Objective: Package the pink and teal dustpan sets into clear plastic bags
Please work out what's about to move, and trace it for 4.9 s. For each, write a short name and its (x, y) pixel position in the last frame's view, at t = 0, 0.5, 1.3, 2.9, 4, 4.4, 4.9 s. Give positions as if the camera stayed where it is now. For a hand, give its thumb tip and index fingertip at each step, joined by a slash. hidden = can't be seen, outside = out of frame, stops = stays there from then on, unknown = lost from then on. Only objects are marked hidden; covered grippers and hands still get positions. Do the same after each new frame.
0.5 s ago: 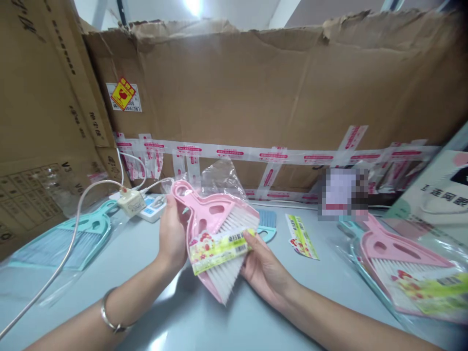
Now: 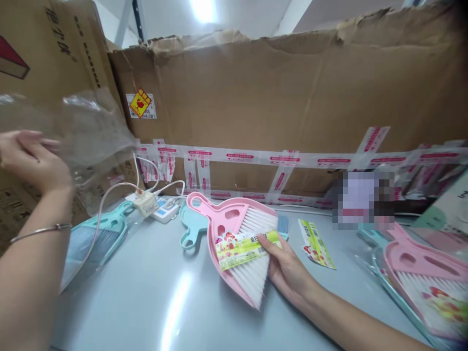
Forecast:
pink dustpan: (240, 244) (239, 239) (223, 233) (209, 208) (203, 206) stops
pink hand brush: (240, 234) (242, 228) (221, 225) (258, 227) (267, 230) stops
pink dustpan: (424, 275) (424, 275) (424, 275) (424, 275) (446, 271) (263, 217) (224, 210)
pink hand brush: (424, 271) (424, 271) (424, 271) (424, 271) (441, 262) (262, 212) (224, 204)
green and yellow label card: (247, 249) (248, 244) (323, 247) stops
green and yellow label card: (450, 307) (450, 307) (450, 307) (450, 307) outside (275, 222) (245, 221)
clear plastic bag: (80, 137) (112, 192) stops
clear plastic bag: (428, 288) (428, 288) (428, 288) (428, 288) outside (274, 237) (238, 213)
left hand: (24, 136)/(43, 136) (144, 169)/(130, 159) (215, 225)/(215, 225) (190, 217)/(200, 216) (195, 217)/(203, 211) (222, 223)/(220, 211) (204, 213)/(202, 203)
right hand: (258, 236)/(259, 221) (260, 231)/(257, 219) (311, 227)/(317, 222) (268, 227)/(266, 232) outside (288, 181)/(289, 184) (270, 218)/(273, 214)

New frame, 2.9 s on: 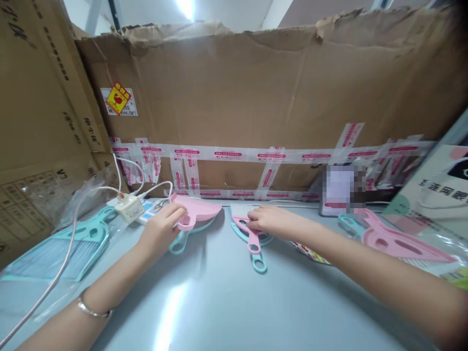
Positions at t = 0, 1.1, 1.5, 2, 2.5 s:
pink dustpan: (402, 248) (411, 252) (246, 216) (206, 213) (204, 208)
pink hand brush: (401, 246) (408, 245) (248, 213) (205, 209) (202, 203)
green and yellow label card: (455, 277) (445, 271) (260, 221) (232, 223) (260, 250)
clear plastic bag: (417, 253) (450, 288) (259, 235) (218, 218) (208, 213)
left hand: (178, 221)/(188, 219) (182, 220)/(190, 213) (210, 226)/(209, 213) (191, 215)/(189, 205) (186, 211)/(182, 201)
right hand: (257, 224)/(255, 230) (459, 226)/(456, 228) (274, 178)/(276, 181) (259, 217)/(261, 212) (246, 233)/(249, 228)

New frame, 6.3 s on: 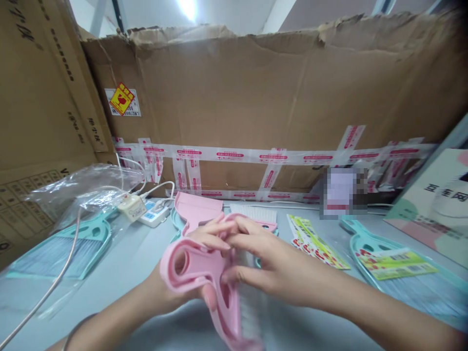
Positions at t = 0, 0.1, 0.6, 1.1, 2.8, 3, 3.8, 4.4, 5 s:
pink dustpan: (223, 288) (226, 282) (196, 203) (204, 208) (182, 209) stops
pink hand brush: (230, 288) (234, 282) (262, 201) (257, 221) stops
teal dustpan: (402, 273) (402, 273) (402, 273) (402, 273) hidden (391, 223) (212, 199) (220, 215) (227, 234)
teal hand brush: (399, 269) (399, 269) (399, 269) hidden hidden (382, 216) (213, 198) (219, 207) (224, 220)
green and yellow label card: (395, 263) (395, 263) (395, 263) hidden hidden (372, 211) (212, 195) (228, 238) (244, 242)
clear plastic bag: (411, 283) (411, 283) hidden hidden hidden (390, 242) (217, 205) (217, 214) (140, 177)
left hand: (216, 293)/(224, 247) (218, 291)/(222, 245) (197, 210)/(184, 202) (182, 219)/(194, 219) (194, 222)/(205, 215) (203, 221)/(210, 212) (192, 205)/(190, 204) (185, 203)/(195, 206) (99, 172)/(124, 172)
right hand: (223, 275)/(220, 265) (224, 267)/(227, 267) (264, 205)/(265, 208) (267, 209)/(254, 210) unknown

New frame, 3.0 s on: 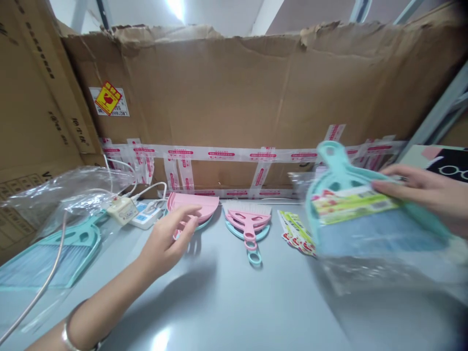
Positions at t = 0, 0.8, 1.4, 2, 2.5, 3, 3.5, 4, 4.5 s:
teal dustpan: (366, 213) (205, 200) (212, 216) (218, 231) (220, 222) (220, 225) (190, 208) (193, 213) (208, 241)
teal hand brush: (362, 208) (204, 198) (210, 207) (216, 219) (219, 211) (218, 213) (188, 201) (193, 206) (210, 234)
green and yellow label card: (353, 204) (202, 194) (219, 235) (235, 238) (238, 226) (238, 227) (258, 217) (306, 241) (306, 241)
clear plastic bag: (369, 232) (210, 204) (210, 213) (131, 178) (39, 184) (40, 194) stops
left hand: (196, 220)/(203, 212) (185, 205)/(183, 204) (177, 203)/(188, 206) (87, 175)/(114, 174) (53, 186)/outside (108, 179)/(46, 157) (189, 206)/(188, 207) (190, 209)/(189, 209) (214, 254)/(213, 219)
right hand: (365, 180)/(370, 190) (234, 214)/(238, 210) (231, 231)/(231, 219) (237, 232)/(238, 227) (241, 225)/(245, 219) (242, 225)/(242, 218) (260, 208)/(258, 206) (285, 199)/(286, 197) (215, 236)/(217, 222)

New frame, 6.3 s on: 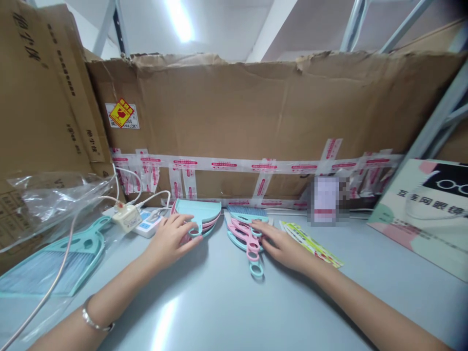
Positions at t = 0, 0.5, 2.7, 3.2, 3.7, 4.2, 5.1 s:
teal dustpan: (197, 212) (199, 212) hidden (216, 272) (225, 279) (235, 282) (248, 308)
teal hand brush: (248, 218) (250, 220) (266, 223) (237, 276) (223, 257) (233, 258) (245, 294)
left hand: (199, 236)/(198, 228) (199, 232)/(188, 237) unknown
right hand: (263, 236)/(248, 224) (264, 235)/(249, 224) (267, 229)/(270, 232) (214, 216)/(205, 202) (215, 213)/(213, 206) (226, 210)/(229, 203) (241, 266)/(238, 261)

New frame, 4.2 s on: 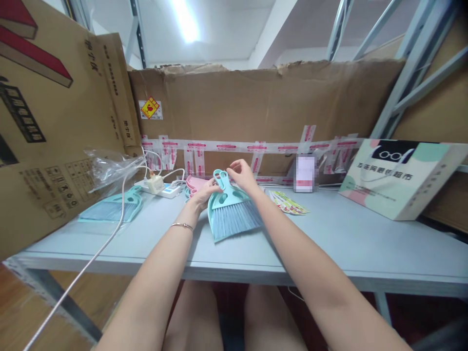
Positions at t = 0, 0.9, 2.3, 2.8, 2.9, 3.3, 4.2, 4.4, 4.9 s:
teal dustpan: (233, 213) (239, 222) (230, 210) (228, 200) (229, 201) (225, 193) (232, 189) (232, 187) (239, 186)
teal hand brush: (232, 205) (238, 215) (230, 203) (226, 195) (226, 196) (223, 189) (228, 186) (227, 184) (236, 181)
green and yellow label card: (288, 203) (288, 203) (288, 203) (286, 199) (288, 195) (253, 175) (241, 189) (239, 189) (245, 186)
left hand: (225, 192)/(227, 177) (233, 201)/(235, 198) (226, 189)/(225, 191) (217, 182)/(216, 185) (218, 182)/(216, 185) (214, 183)/(214, 183) (217, 182)/(220, 182) (217, 181)/(219, 181) (130, 162)/(128, 162)
right hand: (227, 173)/(229, 170) (236, 198)/(234, 201) (267, 180)/(268, 184) (284, 198)/(292, 197) (287, 197)/(294, 198) (254, 177)/(254, 178) (244, 184)/(246, 183) (241, 186)/(239, 185) (248, 185)/(246, 181)

